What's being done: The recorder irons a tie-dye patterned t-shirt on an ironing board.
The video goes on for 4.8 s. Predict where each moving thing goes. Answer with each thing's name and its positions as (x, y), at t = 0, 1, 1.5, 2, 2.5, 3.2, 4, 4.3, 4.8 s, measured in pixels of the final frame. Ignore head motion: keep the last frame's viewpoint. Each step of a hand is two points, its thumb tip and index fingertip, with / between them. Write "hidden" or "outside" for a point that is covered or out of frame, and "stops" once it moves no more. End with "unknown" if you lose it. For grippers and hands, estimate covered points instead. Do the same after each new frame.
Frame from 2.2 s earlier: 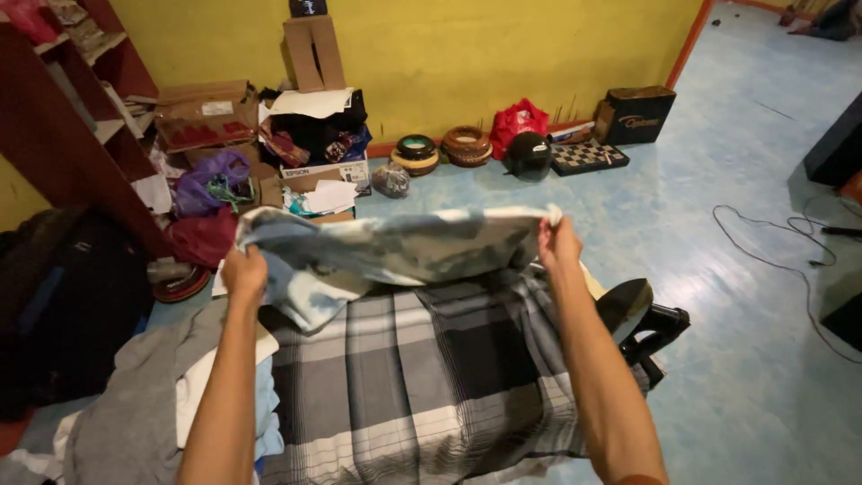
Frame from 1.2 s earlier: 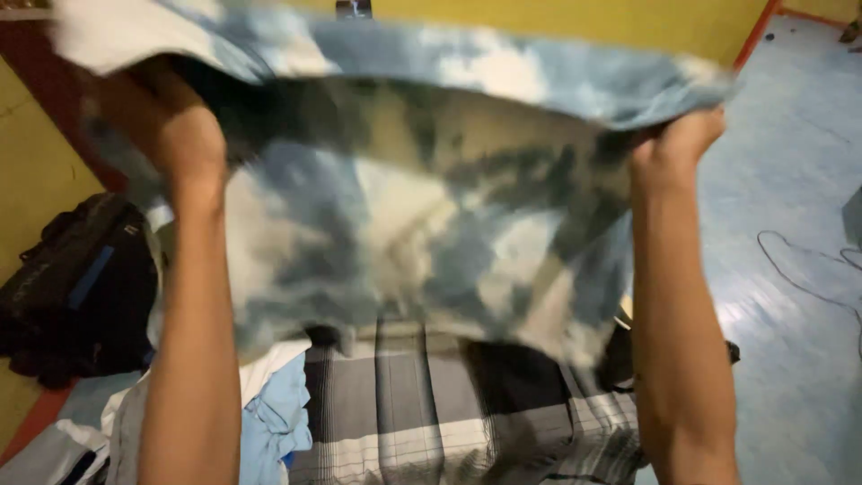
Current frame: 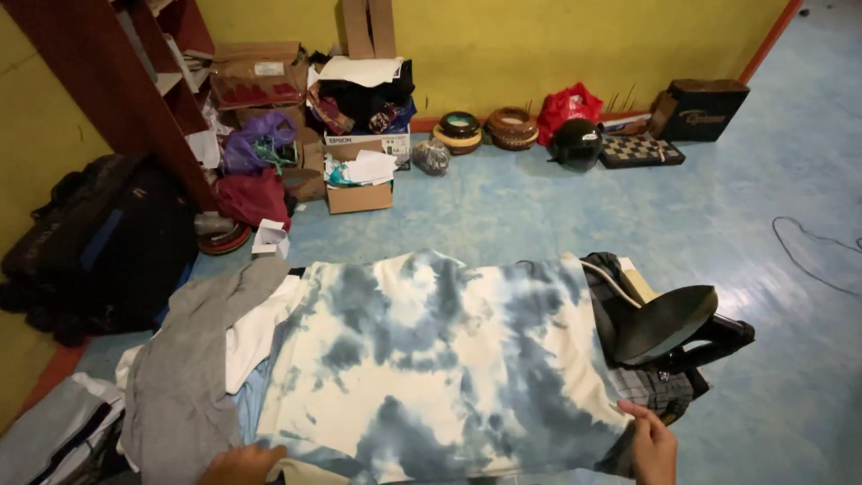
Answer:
blue and white tie-dye t-shirt: (438, 370) (441, 367) (435, 349) (432, 346) (431, 352) (434, 357) (431, 355) (431, 365) (429, 364)
left hand: outside/(283, 460) (322, 328)/(318, 320) (414, 328)/(400, 303) (414, 327)/(400, 302) (412, 328)/(397, 304) (412, 331)/(396, 307) (325, 361)/(296, 331) (303, 355)/(288, 360) (286, 365)/(277, 379)
right hand: (639, 412)/(623, 405) (554, 331)/(575, 323) (501, 299)/(513, 281) (521, 296)/(537, 279) (520, 300)/(536, 282) (521, 301)/(537, 284) (540, 321)/(574, 304) (550, 323)/(588, 320) (583, 308)/(590, 307)

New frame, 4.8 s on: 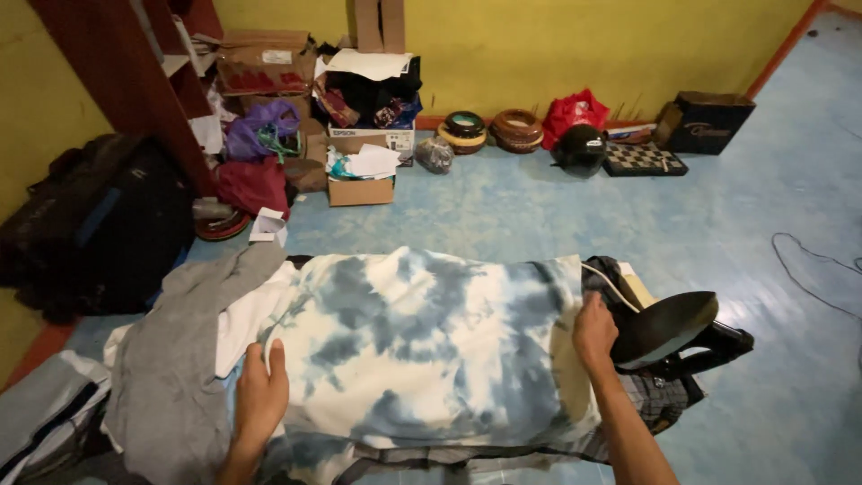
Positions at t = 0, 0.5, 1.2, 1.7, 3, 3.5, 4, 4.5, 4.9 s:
blue and white tie-dye t-shirt: (424, 350) (431, 342) (436, 355) (438, 355) (450, 359) (447, 352) (448, 339) (442, 318) (447, 360)
left hand: (281, 345)/(271, 358) (311, 388)/(300, 399) (332, 388)/(319, 365) (332, 355)/(349, 358) unknown
right hand: (582, 302)/(588, 301) (551, 337)/(580, 327) (553, 340)/(582, 336) (574, 332)/(579, 330) (565, 342)/(590, 332) (553, 275)/(576, 274) (605, 252)/(611, 255) (724, 243)/(714, 245) (595, 266)/(593, 264)

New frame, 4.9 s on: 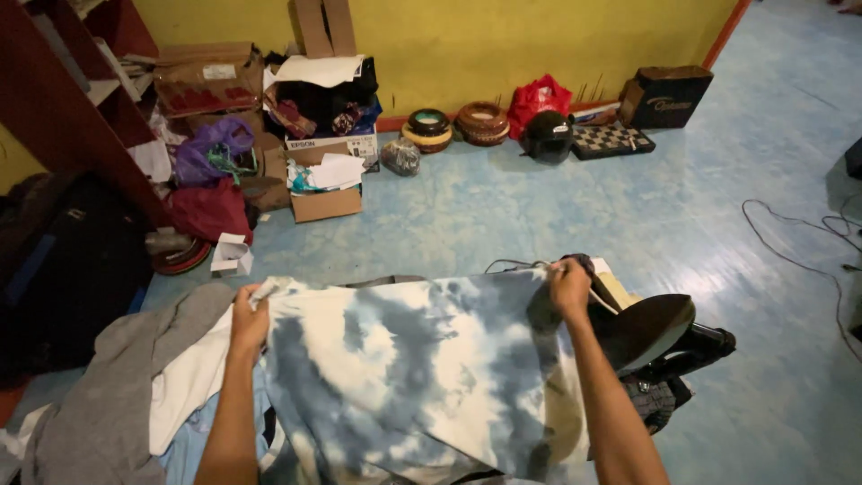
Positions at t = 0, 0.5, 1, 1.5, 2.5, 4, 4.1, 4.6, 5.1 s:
blue and white tie-dye t-shirt: (420, 380) (422, 375) (426, 406) (420, 376) (411, 377) (410, 374) (411, 376) (412, 364) (423, 371)
left hand: (268, 294)/(262, 286) (269, 294)/(266, 285) (292, 362)/(287, 341) (280, 273)/(263, 258) (275, 430)/(274, 424) (385, 315)/(366, 292) (385, 315)/(366, 292) (378, 312)/(366, 301) (353, 307)/(342, 286)
right hand: (562, 264)/(561, 261) (566, 265)/(565, 263) (582, 292)/(572, 291) (550, 267)/(555, 256) (557, 339)/(567, 331) (506, 295)/(522, 274) (496, 296)/(511, 275) (504, 274)/(511, 257) (481, 310)/(488, 284)

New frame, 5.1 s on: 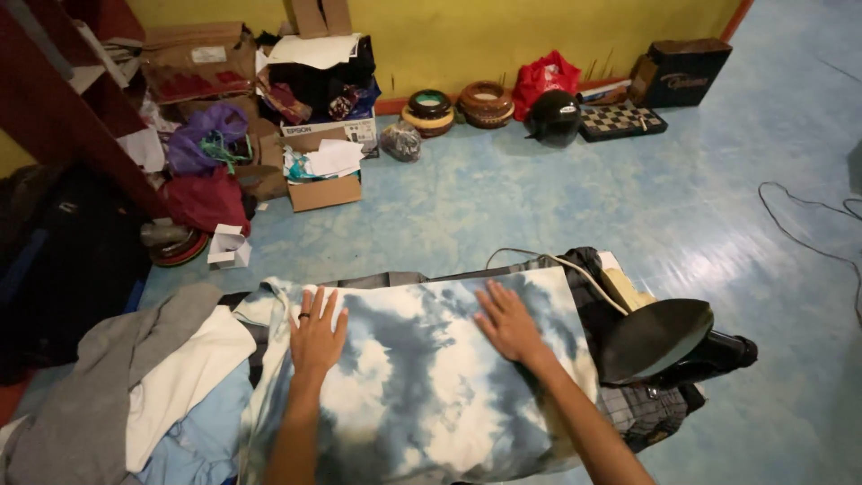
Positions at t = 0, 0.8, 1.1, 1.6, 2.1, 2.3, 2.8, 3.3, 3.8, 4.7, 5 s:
left hand: (344, 311)/(333, 288) (300, 313)/(274, 298) (356, 323)/(341, 297) (344, 295)/(337, 281) (376, 309)/(368, 287) (409, 331)/(395, 302) (405, 329)/(390, 302) (395, 327)/(384, 304) (392, 325)/(383, 308) (362, 340)/(348, 313) (366, 337)/(352, 310)
right hand: (478, 313)/(486, 285) (473, 326)/(485, 298) (474, 326)/(486, 299) (475, 326)/(488, 299) (472, 325)/(485, 298) (477, 323)/(494, 298) (514, 323)/(535, 301) (519, 361)/(534, 330) (531, 365)/(548, 332) (515, 328)/(533, 305) (671, 415)/(719, 421)

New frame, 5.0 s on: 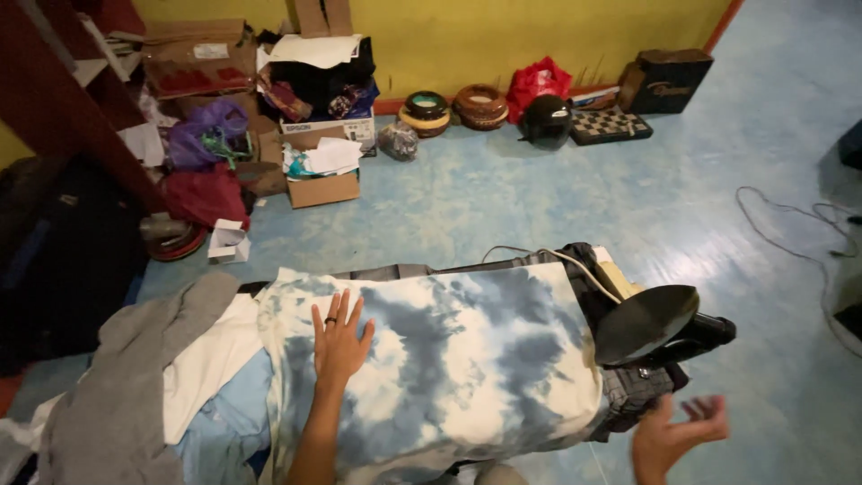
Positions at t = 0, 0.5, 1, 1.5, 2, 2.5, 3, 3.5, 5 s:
black clothes iron: (661, 329) (663, 330) (529, 310) (535, 298) (558, 290) (564, 302) (544, 297) (512, 316) (504, 276)
left hand: (373, 321)/(360, 296) (502, 353)/(486, 321) (429, 325)/(418, 305) (370, 330)/(357, 303) (368, 330)/(356, 303) (369, 332)/(357, 305) (364, 328)/(352, 300) (365, 329)/(351, 302) (548, 275)/(540, 242)
right hand: (659, 393)/(703, 398) (681, 331)/(679, 332) (539, 293)/(555, 282) (529, 276)/(554, 271) (552, 271)/(568, 260) (560, 281)/(578, 268) (541, 297)/(552, 276) (520, 306)/(526, 289) (510, 261)/(517, 257)

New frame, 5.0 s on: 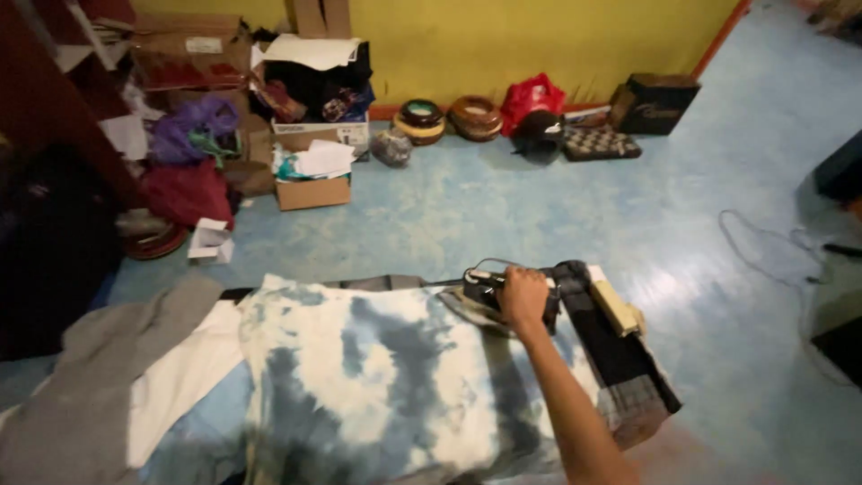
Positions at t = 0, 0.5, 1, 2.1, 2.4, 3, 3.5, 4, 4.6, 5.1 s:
black clothes iron: (496, 300) (492, 305) (488, 308) (418, 342) (483, 332) (428, 347) (359, 370) (390, 331) (419, 311) (398, 308)
left hand: (543, 311)/(535, 275) (546, 364)/(556, 343) (318, 346)/(302, 319) (315, 346)/(303, 322) (312, 346)/(303, 324) (291, 357)/(287, 329) (284, 358)/(274, 331) stops
right hand: (502, 283)/(509, 280) (499, 290)/(508, 281) (491, 298)/(493, 282) (431, 322)/(431, 311) (483, 315)/(487, 304) (436, 330)/(438, 323) (376, 345)/(377, 335) (399, 316)/(399, 302) (421, 298)/(425, 290) (409, 291)/(414, 277)

